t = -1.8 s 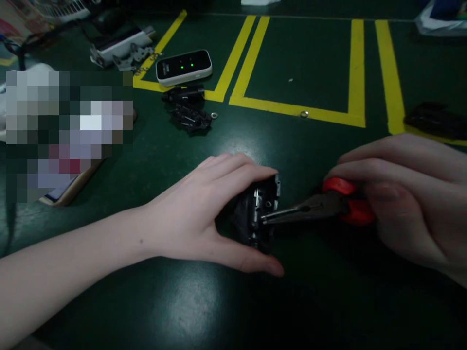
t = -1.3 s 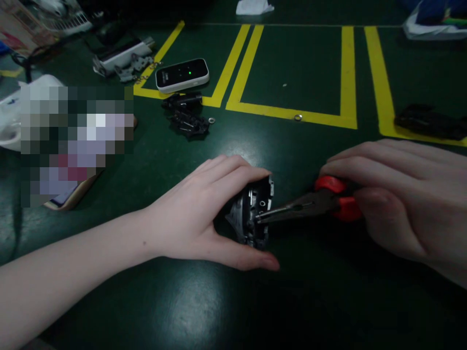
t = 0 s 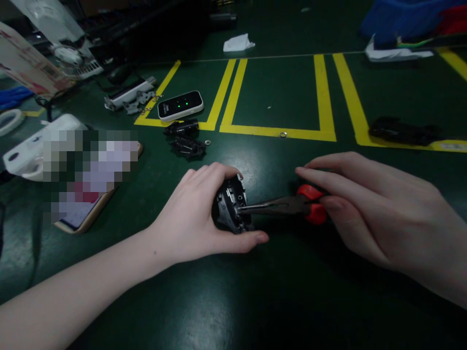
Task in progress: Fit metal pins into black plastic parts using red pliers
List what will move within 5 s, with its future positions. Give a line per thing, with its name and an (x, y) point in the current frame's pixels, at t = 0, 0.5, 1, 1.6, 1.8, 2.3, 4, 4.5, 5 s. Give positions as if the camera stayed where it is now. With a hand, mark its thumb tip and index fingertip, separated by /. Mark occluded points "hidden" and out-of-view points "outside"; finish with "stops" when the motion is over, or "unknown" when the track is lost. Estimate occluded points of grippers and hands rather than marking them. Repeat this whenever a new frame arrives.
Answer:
red-handled needle-nose pliers: (309, 204) (318, 207) (306, 208) (320, 203) (318, 200) (325, 188) (333, 172) (326, 183) (345, 201)
black plastic part with metal pin: (231, 205) (241, 218) (243, 217) (240, 232) (243, 235) (244, 234) (244, 215) stops
left hand: (266, 236)/(240, 183) (271, 255)/(253, 193) (276, 260)/(257, 189) (269, 280)/(266, 196) (267, 285)/(268, 194) (258, 278)/(274, 202) unknown
right hand: (324, 199)/(298, 177) (329, 196)/(314, 192) (313, 195)/(307, 197) (332, 187)/(312, 193) (329, 185)/(309, 187) (350, 171)/(316, 175) (343, 167)/(325, 155) (339, 176)/(311, 166) (367, 196)/(325, 176)

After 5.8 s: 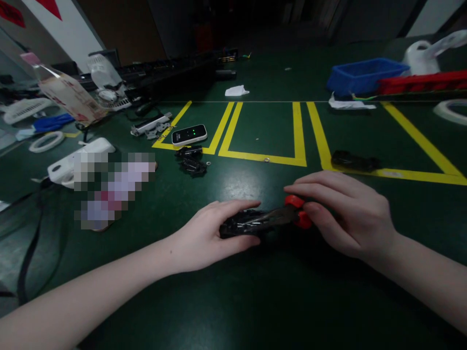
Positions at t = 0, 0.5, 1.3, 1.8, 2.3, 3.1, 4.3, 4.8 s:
red-handled needle-nose pliers: (296, 212) (285, 214) (286, 216) (287, 212) (294, 212) (312, 204) (305, 210) (292, 227)
black plastic part with metal pin: (242, 225) (243, 227) (244, 233) (242, 217) (243, 214) (232, 209) (245, 236) (241, 242)
left hand: (260, 240)/(263, 206) (264, 249)/(264, 219) (269, 253)/(258, 233) (264, 231)/(260, 210) (240, 200)/(260, 198) (244, 234)/(244, 194) (251, 270)/(263, 208) (263, 267)/(270, 226)
right hand: (307, 201)/(289, 193) (291, 204)/(279, 196) (292, 202)/(282, 201) (290, 199)/(285, 202) (281, 223)/(293, 201) (301, 209)/(312, 195) (290, 221)/(304, 205) (278, 237)/(293, 221)

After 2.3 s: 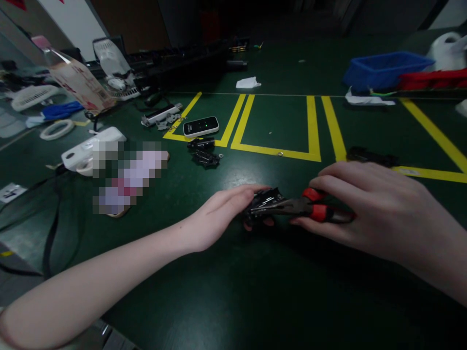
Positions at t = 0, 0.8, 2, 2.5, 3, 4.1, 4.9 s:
red-handled needle-nose pliers: (312, 205) (333, 198) (325, 203) (311, 220) (309, 218) (309, 220) (310, 215)
black plastic part with metal pin: (262, 205) (254, 200) (265, 226) (260, 232) (253, 224) stops
left hand: (260, 191)/(277, 191) (266, 224)/(263, 186) (272, 258)/(282, 200) (283, 256)/(287, 218) (276, 245)/(278, 211) (275, 239)/(275, 212) (278, 241)/(277, 225)
right hand: (299, 216)/(311, 195) (321, 203)/(333, 189) (309, 214)/(322, 199) (297, 229)/(311, 214) (291, 230)/(309, 219) (293, 230)/(310, 221) (311, 203)/(309, 211)

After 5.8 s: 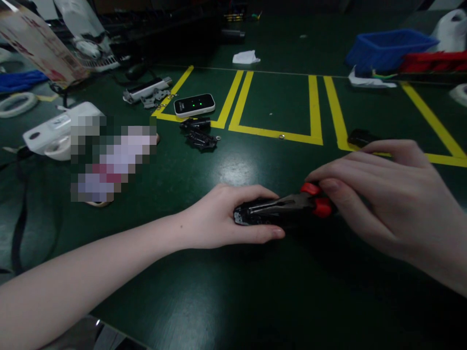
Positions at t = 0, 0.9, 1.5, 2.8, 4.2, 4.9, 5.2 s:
red-handled needle-nose pliers: (314, 200) (309, 200) (300, 204) (303, 191) (333, 178) (385, 204) (376, 198)
black plastic part with metal pin: (255, 213) (256, 210) (256, 214) (254, 201) (277, 221) (275, 208) (277, 224)
left hand: (283, 240)/(285, 209) (284, 232)/(286, 210) (282, 237)/(284, 216) (274, 203)/(277, 170) (302, 167)/(343, 152) (249, 209)/(304, 208) (266, 227)/(291, 206)
right hand: (323, 184)/(312, 187) (319, 183)/(308, 189) (305, 191)/(296, 198) (303, 197)/(305, 178) (398, 203)/(317, 178) (411, 233)/(404, 193) (407, 228)/(416, 193)

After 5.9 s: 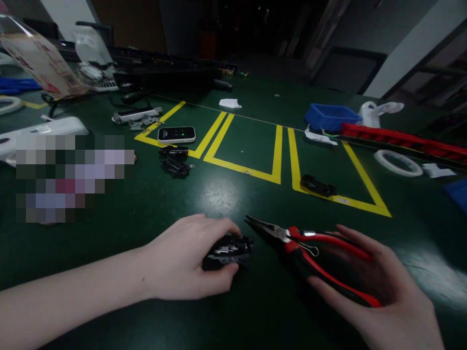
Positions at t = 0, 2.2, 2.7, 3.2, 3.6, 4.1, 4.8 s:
red-handled needle-nose pliers: (296, 241) hidden (299, 254) (292, 256) (281, 260) (280, 253) (282, 239)
black plastic part with metal pin: (228, 253) (219, 250) (219, 238) (223, 250) (223, 252) (220, 238) (213, 261)
left hand: (234, 265)/(241, 242) (238, 271)/(235, 246) (233, 248)/(245, 228) (228, 241)/(232, 244) (228, 244)/(231, 248) (234, 269)/(237, 212) (217, 275)/(227, 253)

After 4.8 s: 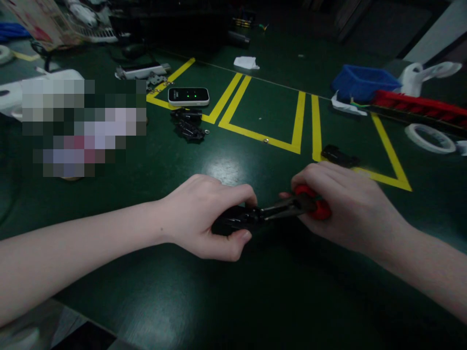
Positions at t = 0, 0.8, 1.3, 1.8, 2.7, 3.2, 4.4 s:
red-handled needle-nose pliers: (306, 203) (295, 216) (277, 198) (293, 180) (281, 196) (297, 180) (289, 190)
black plastic part with metal pin: (235, 220) (231, 234) (220, 206) (244, 168) (239, 211) (243, 196) (228, 201)
left hand: (243, 230)/(249, 213) (252, 269)/(231, 234) (226, 245)/(254, 190) (252, 182)/(255, 140) (259, 250)/(262, 217) (250, 265)/(249, 226) (257, 199)/(251, 205)
right hand: (290, 200)/(294, 193) (289, 208)/(287, 212) (277, 193)/(272, 193) (289, 181)/(289, 178) (288, 189)/(281, 192) (297, 179)/(294, 179) (292, 189)/(290, 189)

